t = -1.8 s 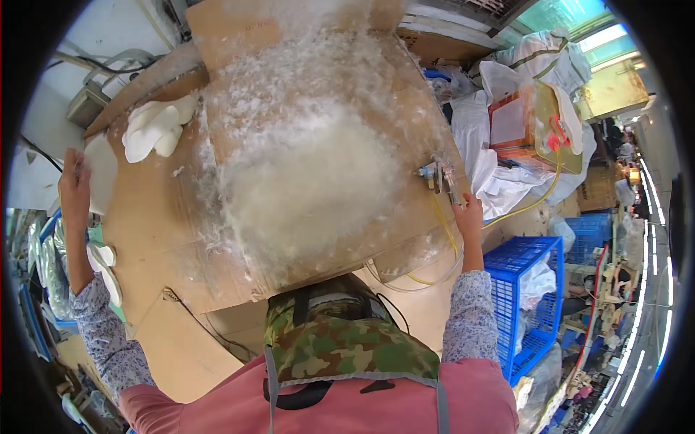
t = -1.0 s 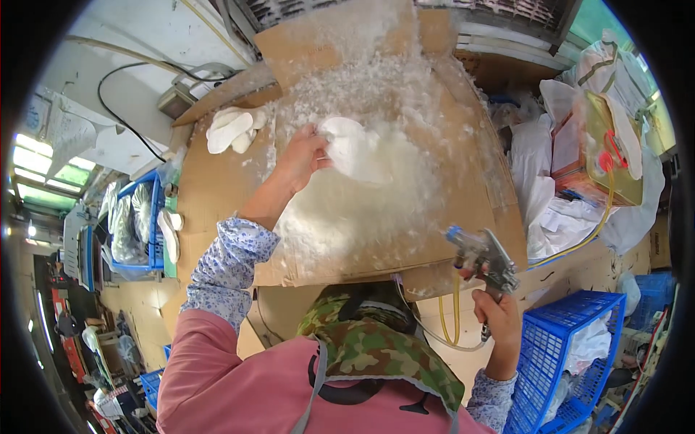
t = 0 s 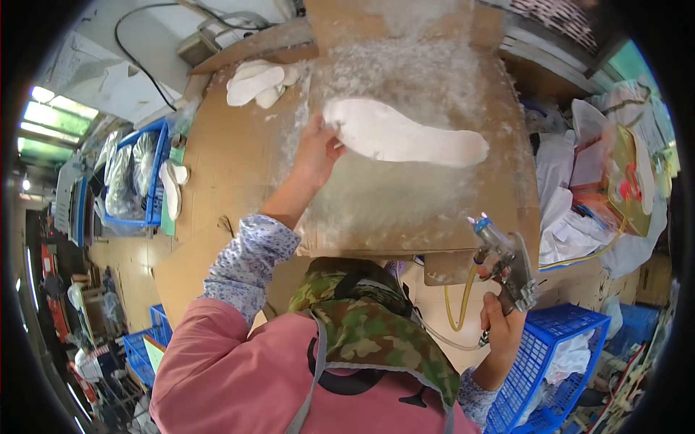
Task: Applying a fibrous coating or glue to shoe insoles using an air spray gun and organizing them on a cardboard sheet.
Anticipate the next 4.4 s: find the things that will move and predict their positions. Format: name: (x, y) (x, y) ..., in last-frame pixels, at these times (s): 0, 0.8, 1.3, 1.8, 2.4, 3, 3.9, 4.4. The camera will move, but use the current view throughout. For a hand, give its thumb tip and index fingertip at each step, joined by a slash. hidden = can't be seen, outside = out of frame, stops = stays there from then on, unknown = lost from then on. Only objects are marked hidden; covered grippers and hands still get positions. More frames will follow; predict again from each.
metal air spray gun with blue nozzle: (506, 260) (455, 263) (446, 262) (438, 261) (421, 259) (411, 262) (434, 249) (400, 243)
white fleece-backed insole: (402, 137) (373, 170) stops
left hand: (337, 129)/(336, 111) (409, 206)/(423, 195) (350, 159)/(351, 154) (299, 143)/(300, 135) (319, 145)/(319, 143) (308, 195)/(310, 191) (382, 165)/(383, 159) (305, 170)/(306, 165)
right hand: (488, 295)/(498, 268) (438, 289)/(441, 273) (433, 288)/(436, 284) (425, 285)/(429, 279) (408, 287)/(411, 274) (399, 291)/(406, 273) (416, 274)/(423, 255) (390, 269)/(400, 251)

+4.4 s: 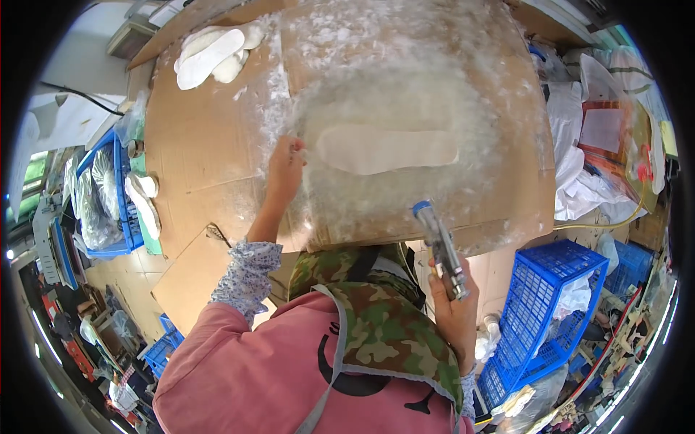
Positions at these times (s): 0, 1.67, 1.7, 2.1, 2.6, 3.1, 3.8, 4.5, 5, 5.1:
metal air spray gun with blue nozzle: (440, 247) (404, 237) (407, 237) (431, 236) (460, 233) (488, 233) (437, 241) (520, 235) (540, 210) (534, 210)
white fleece-backed insole: (387, 149) (383, 150) (383, 150) (385, 149) (386, 149) (387, 148) (386, 149) (401, 152) (233, 230) (174, 273)
left hand: (297, 153)/(297, 147) (321, 154)/(324, 142) (321, 154)/(324, 142) (317, 154)/(321, 141) (317, 154)/(320, 140) (316, 153)/(320, 140) (316, 153)/(319, 140) (343, 150)/(350, 137) (191, 195)/(187, 166) (154, 242)/(147, 224)
right hand: (433, 278)/(441, 256) (399, 272)/(408, 248) (401, 271)/(411, 248) (423, 265)/(431, 248) (447, 262)/(455, 249) (469, 258)/(478, 245) (432, 271)/(440, 254) (501, 266)/(508, 246) (523, 232)/(519, 218) (503, 221)/(499, 205)

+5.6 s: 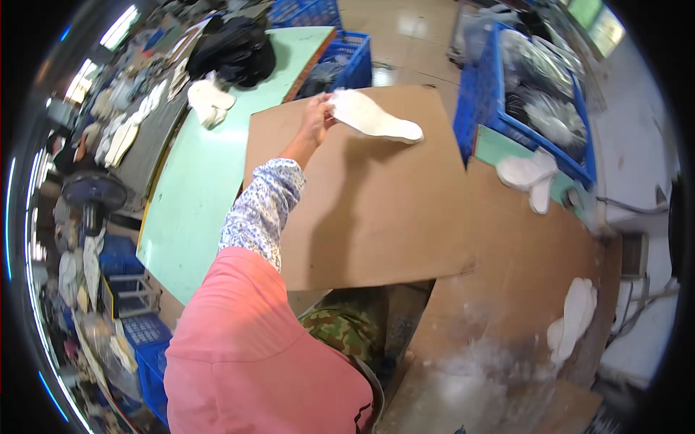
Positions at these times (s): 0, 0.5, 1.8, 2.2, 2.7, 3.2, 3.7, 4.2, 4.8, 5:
white fleece-backed insole: (375, 118) (292, 125) stops
white fleece-backed insole: (577, 315) (577, 315) (577, 315) (577, 315) (587, 294) outside (458, 413) outside (440, 429) (440, 428)
left hand: (332, 105)/(334, 94) (242, 121)/(240, 113) (548, 265)/(556, 261) (574, 277)/(577, 273) (606, 291)/(604, 295) outside (469, 375)/(474, 373) outside (450, 397)/(453, 397) (447, 394)/(450, 393)
right hand: (469, 391)/(471, 386) (472, 339)/(469, 338) outside outside outside outside outside outside outside outside

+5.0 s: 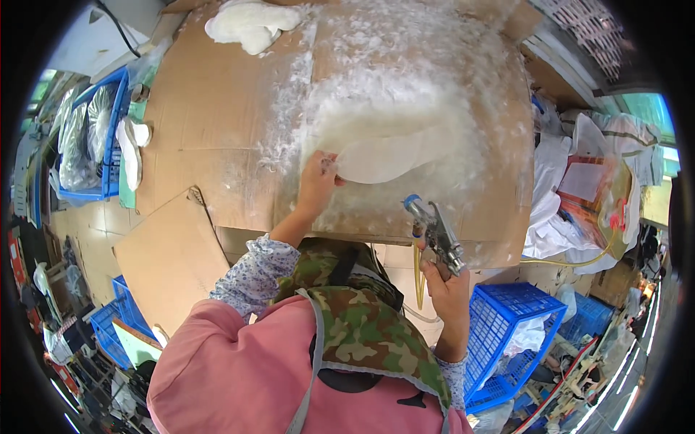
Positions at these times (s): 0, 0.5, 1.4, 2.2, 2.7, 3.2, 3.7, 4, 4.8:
metal air spray gun with blue nozzle: (435, 233) (455, 225) (431, 231) (433, 240) (402, 223) (409, 219) (434, 211) (446, 210) (480, 197)
left hand: (334, 164)/(336, 159) (332, 170)/(333, 164) (339, 163)/(342, 150) (301, 155)/(301, 154) (333, 175)/(326, 164) (334, 175)/(330, 161) (333, 177)/(332, 160) stops
right hand: (425, 264)/(425, 246) (435, 253)/(439, 239) (423, 262)/(427, 238) (427, 269)/(431, 247) (402, 253)/(404, 232) (407, 245)/(411, 230) (429, 237)/(434, 225) (441, 235)/(445, 222) (471, 220)/(476, 214)

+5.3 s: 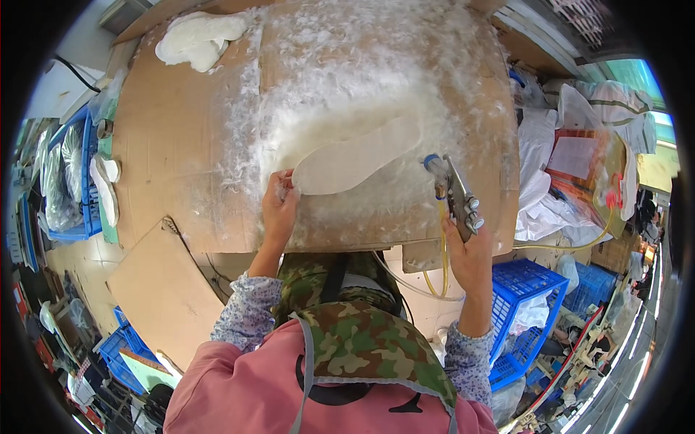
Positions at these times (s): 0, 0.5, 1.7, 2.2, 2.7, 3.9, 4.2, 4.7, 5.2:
metal air spray gun with blue nozzle: (455, 194) (421, 218) (359, 142) (320, 152) (407, 144) (487, 148) (477, 138) hidden hidden
white fleece-backed insole: (356, 157) (357, 159) (172, 333) (190, 363) (180, 359) stops
left hand: (294, 189)/(293, 173) (296, 188)/(295, 173) (190, 356)/(185, 355) (213, 392)/(214, 397) (196, 356)/(192, 353) (206, 328)/(206, 307) (196, 352)/(198, 320) (208, 395)/(204, 376) (219, 371)/(200, 373)
right hand: (447, 222)/(453, 211) (423, 247)/(426, 233) (356, 195)/(347, 174) (350, 191)/(348, 172) (436, 188)/(438, 165) (493, 163)/(488, 165) (467, 136)/(480, 123) (219, 385)/(212, 382) (210, 356)/(215, 354)

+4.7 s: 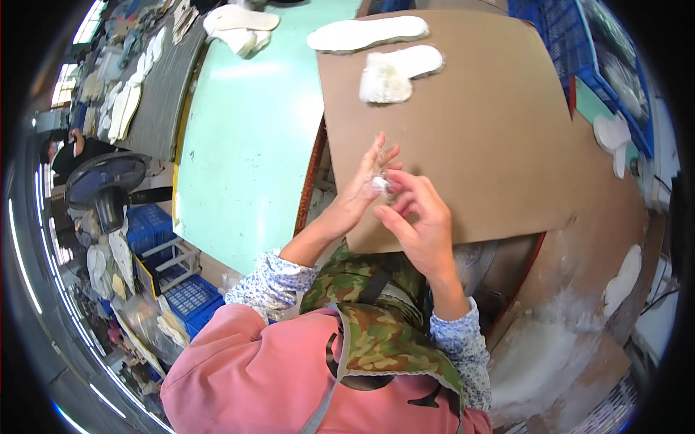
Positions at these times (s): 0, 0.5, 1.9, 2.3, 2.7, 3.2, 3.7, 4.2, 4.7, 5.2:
white fleece-backed insole: (400, 72) (400, 72) (395, 84) (409, 85) (384, 73) (373, 68) (383, 67) stops
left hand: (380, 181)/(381, 136) (392, 183)/(394, 137) (327, 95)/(330, 82) (358, 92)/(353, 87) (335, 77)/(326, 69) (310, 83)/(313, 74) (353, 116)/(361, 96) (450, 181)/(448, 189) (562, 321)/(581, 285) (590, 327)/(608, 304)
right hand: (387, 203)/(395, 187) (404, 152)/(405, 164) (446, 72)/(459, 68) (464, 73)/(478, 72) (447, 67)/(462, 65) (442, 64)/(457, 61) (474, 66)/(475, 66) (561, 244)/(554, 246) (570, 316)/(569, 312) (600, 314)/(593, 313)

